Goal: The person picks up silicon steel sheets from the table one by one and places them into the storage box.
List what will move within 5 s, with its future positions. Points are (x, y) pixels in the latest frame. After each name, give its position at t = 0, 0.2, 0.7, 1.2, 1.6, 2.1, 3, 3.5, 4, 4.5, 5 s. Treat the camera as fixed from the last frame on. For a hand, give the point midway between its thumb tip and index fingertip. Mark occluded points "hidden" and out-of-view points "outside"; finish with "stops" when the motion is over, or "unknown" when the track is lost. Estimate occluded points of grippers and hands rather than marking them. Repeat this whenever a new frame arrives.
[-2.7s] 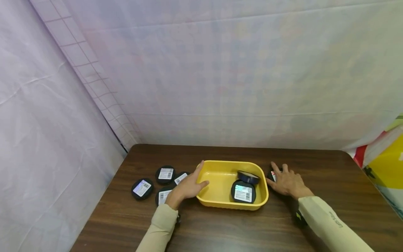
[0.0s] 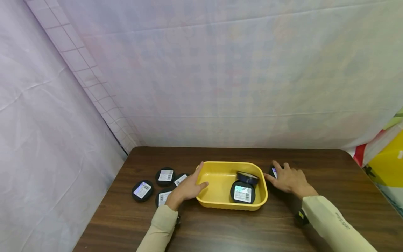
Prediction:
black round disc with barcode label: (277, 173) (277, 172) (278, 169) (277, 166) (278, 166) (274, 165) (260, 169) (254, 173) (251, 177) (250, 181) (248, 184)
right hand: (272, 167) (272, 165) (272, 162) (273, 158) (272, 157) (268, 156) (254, 161) (248, 166) (244, 170) (242, 175) (240, 177)

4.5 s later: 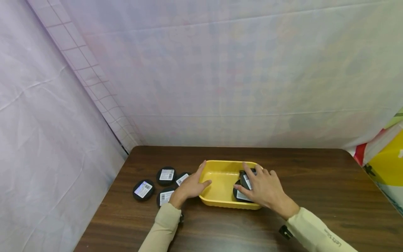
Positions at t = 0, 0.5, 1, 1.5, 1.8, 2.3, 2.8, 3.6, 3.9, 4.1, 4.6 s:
black round disc with barcode label: (251, 181) (249, 183) (248, 185) (247, 186) (247, 186) stops
right hand: (243, 174) (241, 176) (241, 178) (240, 179) (241, 180) (241, 179) (245, 176) (264, 162) (264, 164) stops

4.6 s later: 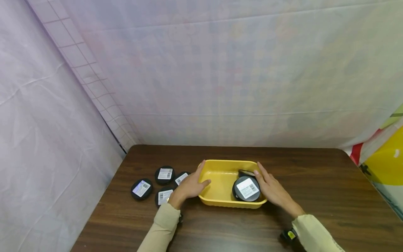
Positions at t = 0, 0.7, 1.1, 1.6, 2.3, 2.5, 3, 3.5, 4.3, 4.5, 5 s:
left hand: (213, 168) (213, 169) (213, 167) (213, 168) (213, 167) (213, 167) (212, 165) (199, 163) (187, 172) (184, 174) (183, 180)

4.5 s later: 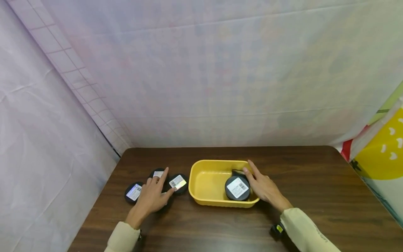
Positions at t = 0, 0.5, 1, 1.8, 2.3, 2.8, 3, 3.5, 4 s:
left hand: (178, 176) (177, 181) (179, 188) stops

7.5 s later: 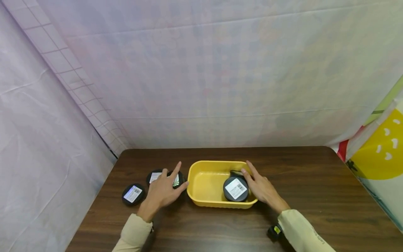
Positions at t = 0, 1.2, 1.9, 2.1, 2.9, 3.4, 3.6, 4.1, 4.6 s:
black round disc with barcode label: (173, 180) (184, 176) (196, 177) (200, 177) (206, 177) (208, 178) (209, 179) (209, 181) (210, 183)
left hand: (191, 171) (202, 167) (213, 169) (216, 170) (222, 171) (224, 172) (224, 172) (224, 176) (225, 177)

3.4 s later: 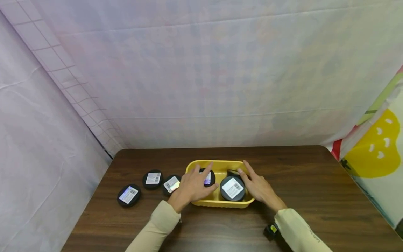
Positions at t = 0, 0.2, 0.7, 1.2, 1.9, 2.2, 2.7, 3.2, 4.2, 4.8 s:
black round disc with barcode label: (205, 178) (206, 179) (206, 181) (207, 182) (207, 183) (207, 184) (207, 184) stops
left hand: (221, 171) (221, 172) (221, 175) (222, 176) (222, 177) (222, 178) (223, 178) (222, 179) (222, 181) (221, 182)

